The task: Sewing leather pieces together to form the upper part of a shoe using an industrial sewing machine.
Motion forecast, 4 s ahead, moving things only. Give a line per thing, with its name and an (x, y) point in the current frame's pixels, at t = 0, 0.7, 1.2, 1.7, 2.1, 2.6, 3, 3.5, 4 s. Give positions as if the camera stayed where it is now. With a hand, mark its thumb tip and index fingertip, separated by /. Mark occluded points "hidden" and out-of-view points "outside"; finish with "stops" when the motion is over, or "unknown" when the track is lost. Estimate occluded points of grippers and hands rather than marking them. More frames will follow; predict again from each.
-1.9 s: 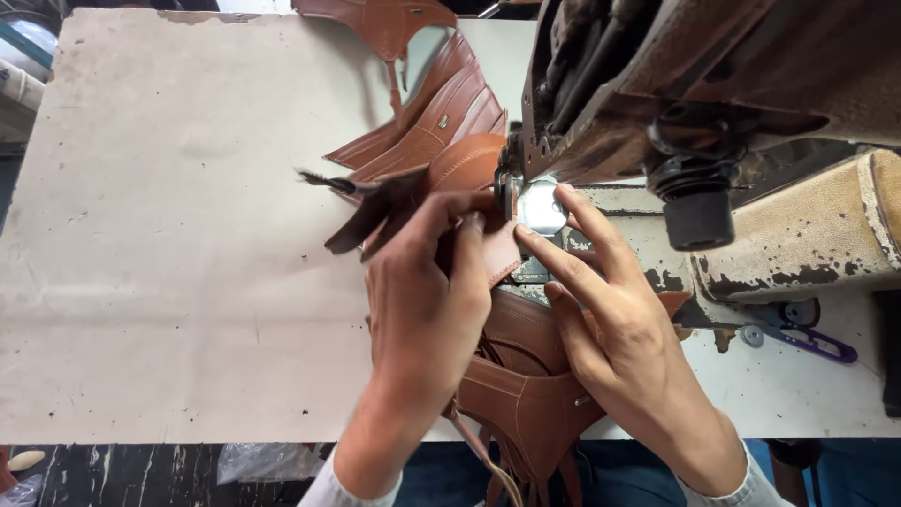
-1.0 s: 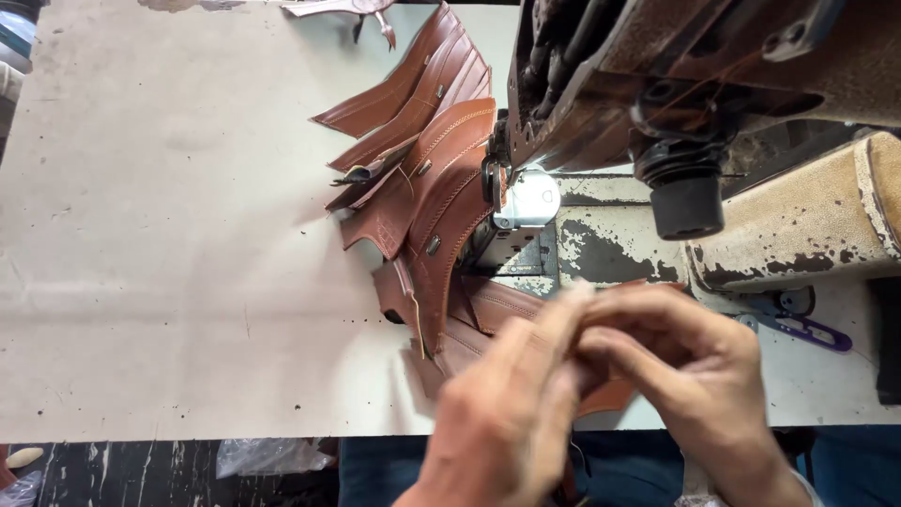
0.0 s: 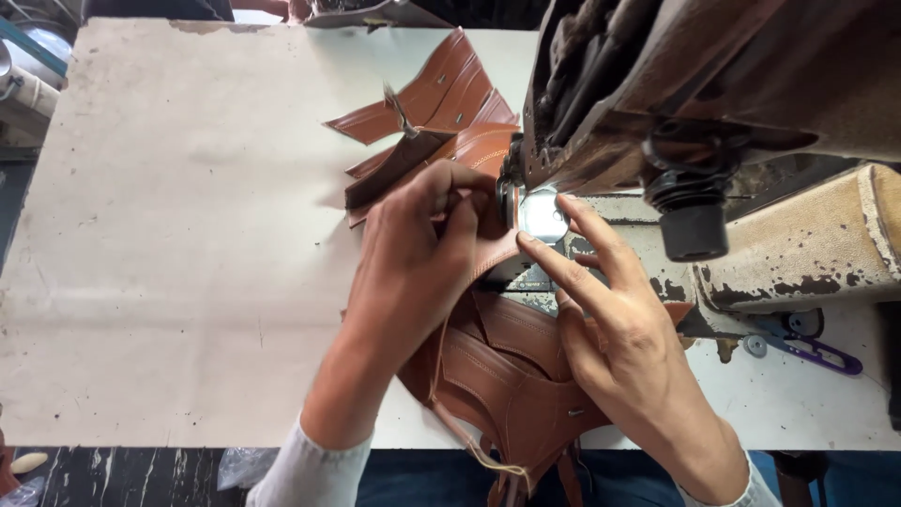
purple thread snips: (816, 353) (816, 353) (837, 371) outside outside (642, 404) (646, 359) (655, 370) outside
shiny metal bobbin cover: (543, 215) (543, 215) (543, 215) (543, 215) (561, 236) (748, 227) (766, 277) (787, 338) (808, 397)
brown leather shoe upper piece: (486, 256) (489, 222) (463, 336) (394, 333) stops
left hand: (467, 192)/(485, 179) (491, 187)/(492, 161) (467, 344)/(471, 301) (667, 415)/(665, 375) (567, 377)/(566, 334) (613, 313)/(617, 273) (611, 306)/(609, 262) (633, 332)/(636, 299) (732, 490)/(724, 457)
right hand: (575, 304)/(527, 237) (794, 383)/(798, 333) (806, 373)/(820, 338) (689, 406)/(705, 363) (570, 231)/(550, 217) (713, 214)/(703, 238) (588, 265)/(565, 217) (609, 275)/(638, 253) (815, 323)/(823, 319)

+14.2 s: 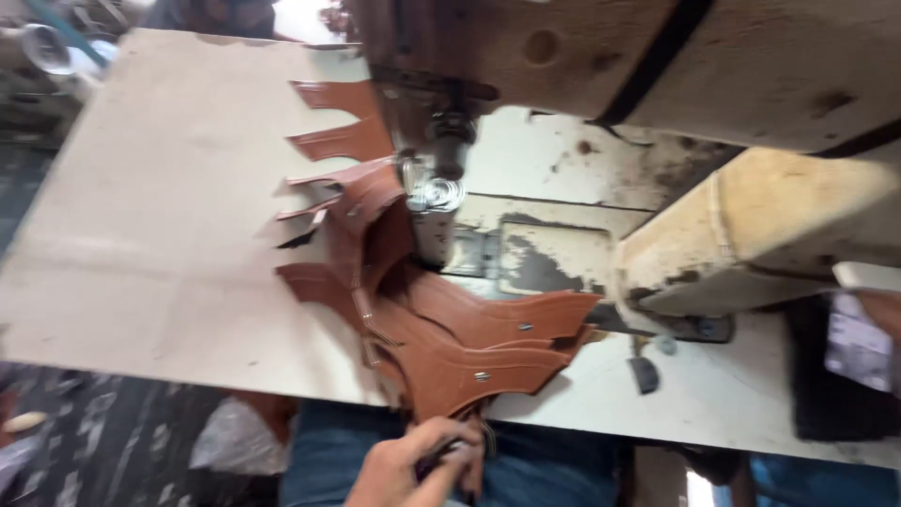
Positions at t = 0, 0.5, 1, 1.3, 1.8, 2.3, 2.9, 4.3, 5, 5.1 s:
purple thread snips: (443, 453) (367, 418) (366, 351) (365, 306) (354, 217) (347, 253) (311, 354) hidden hidden hidden
shiny metal bobbin cover: (643, 375) (643, 375) (643, 375) (643, 375) (643, 375) (643, 375) (643, 375) (718, 393) (454, 185) (452, 185)
left hand: (457, 453)/(469, 438) (403, 420)/(422, 413) unknown

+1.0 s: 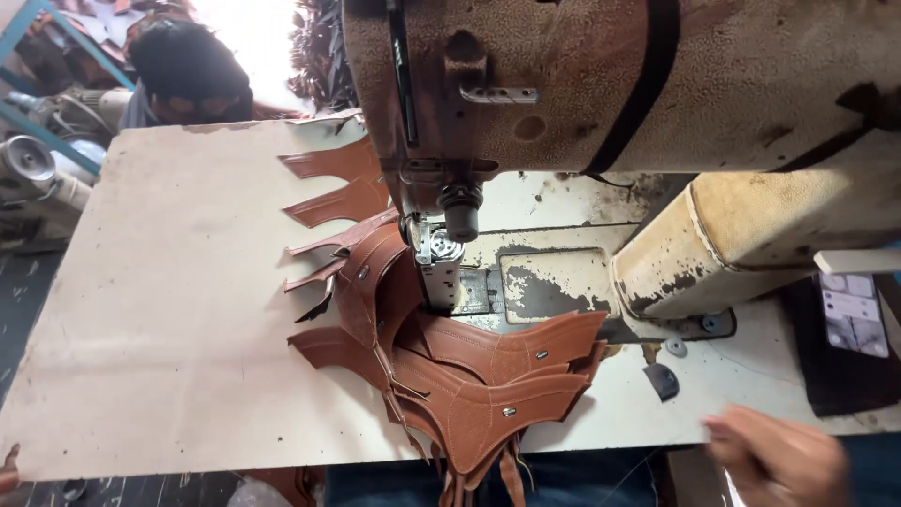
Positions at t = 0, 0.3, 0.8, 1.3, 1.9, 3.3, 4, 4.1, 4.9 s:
purple thread snips: (390, 398) (379, 355) (327, 274) (336, 309) (335, 406) hidden hidden hidden (535, 332)
shiny metal bobbin cover: (662, 380) (662, 380) (662, 380) (662, 380) (662, 380) (712, 372) (444, 230) (441, 229) (431, 237)
brown leather shoe upper piece: (369, 345) (369, 345) (369, 345) (369, 345) (369, 345) (369, 345) (369, 345) (369, 345) (380, 303)
small metal bobbin: (674, 346) (674, 346) (674, 346) (674, 346) (674, 346) (649, 334) hidden hidden hidden
right hand: (699, 408)/(706, 405) (449, 368)/(435, 353) (438, 244)/(438, 238) (456, 237)/(456, 230) (451, 295)/(422, 296) (701, 382)/(702, 379) (466, 223)/(465, 220) (466, 226)/(464, 219) (594, 362)/(599, 330)

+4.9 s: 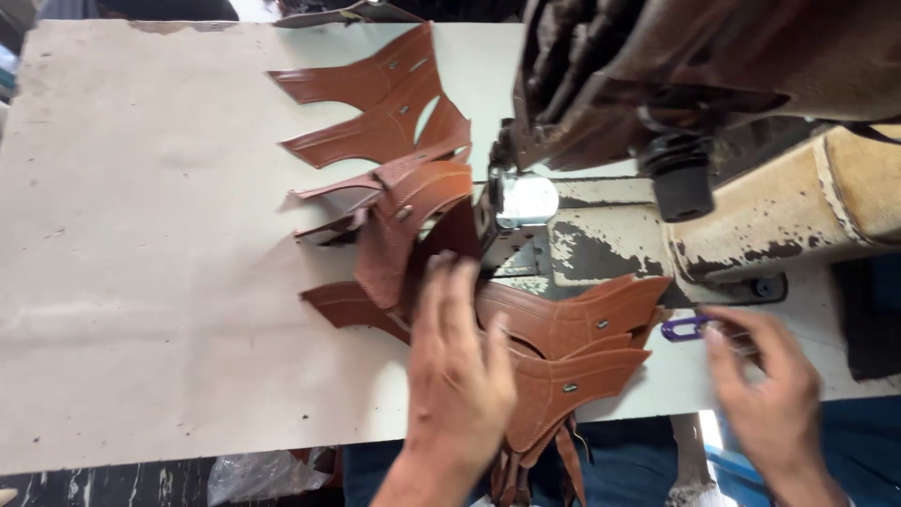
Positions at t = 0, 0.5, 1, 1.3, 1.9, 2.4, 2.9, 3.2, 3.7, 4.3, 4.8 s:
brown leather shoe upper piece: (429, 275) (442, 268) (447, 258) (461, 261) (476, 230) (481, 246) (475, 244) (468, 243) (472, 225) (446, 175) (446, 175)
brown leather shoe upper piece: (542, 386) (542, 386) (542, 386) (542, 386) (542, 386) (542, 386) (542, 386) (542, 386) (542, 386) (551, 406) (498, 286)
small metal bobbin: hidden (701, 371) (738, 313) (736, 308) (732, 296) stops
left hand: (503, 321)/(480, 270) (456, 260)/(420, 237) (439, 215)/(445, 195) (452, 234)/(463, 190) (466, 175)/(477, 158) (477, 213)/(481, 196) (467, 216)/(475, 195) (462, 225)/(468, 196) (458, 188)/(474, 166) (512, 348)/(509, 320) (481, 273)/(491, 233)
right hand: (687, 342)/(688, 304) (715, 357)/(722, 338) (711, 309)/(724, 299) (555, 234)/(553, 201) (548, 174)/(545, 170) (545, 196)/(521, 179) (510, 211)/(515, 198) (509, 213)/(516, 203) (567, 235)/(572, 215) (643, 399)/(648, 353) (557, 263)/(542, 230)

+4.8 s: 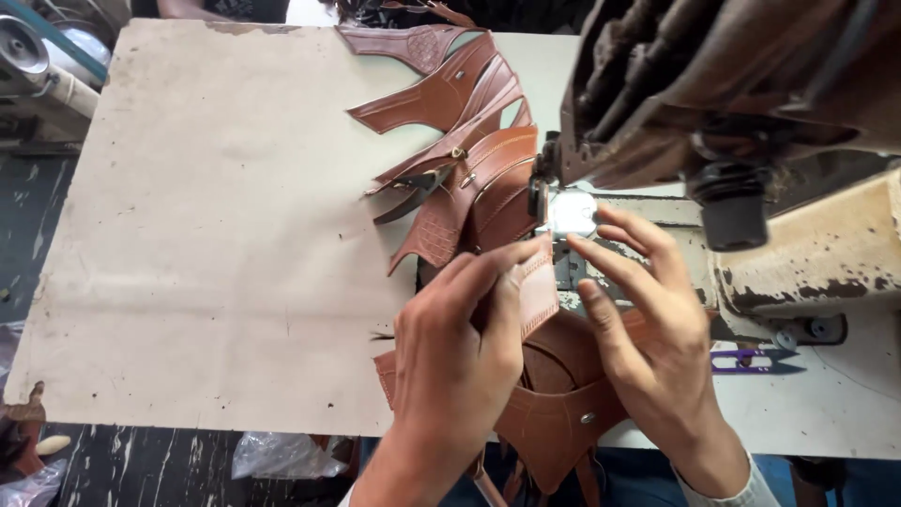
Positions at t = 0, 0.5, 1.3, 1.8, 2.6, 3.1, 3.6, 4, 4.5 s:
brown leather shoe upper piece: (535, 293) (525, 249) (527, 139) (527, 139) (527, 139) (527, 139) (527, 139) (527, 139) hidden
brown leather shoe upper piece: (552, 420) (552, 420) (654, 397) (536, 272) (410, 283) (452, 264) stops
brown leather shoe upper piece: (563, 345) (563, 345) (563, 345) (563, 345) (614, 362) (599, 331) (539, 291) (541, 263) (386, 276)
left hand: (517, 278)/(532, 239) (501, 226)/(511, 198) (630, 408)/(634, 362) (514, 245)/(529, 219) (529, 214)/(526, 190) (601, 345)/(606, 295) (509, 267)/(528, 240) (514, 233)/(526, 207) (521, 204)/(535, 194)
right hand: (598, 276)/(585, 240) (587, 299)/(553, 232) (656, 405)/(659, 379) (591, 298)/(562, 234) (674, 383)/(699, 321) (653, 318)/(626, 298) (593, 304)/(560, 242) (605, 299)/(566, 234) (637, 342)/(648, 273)

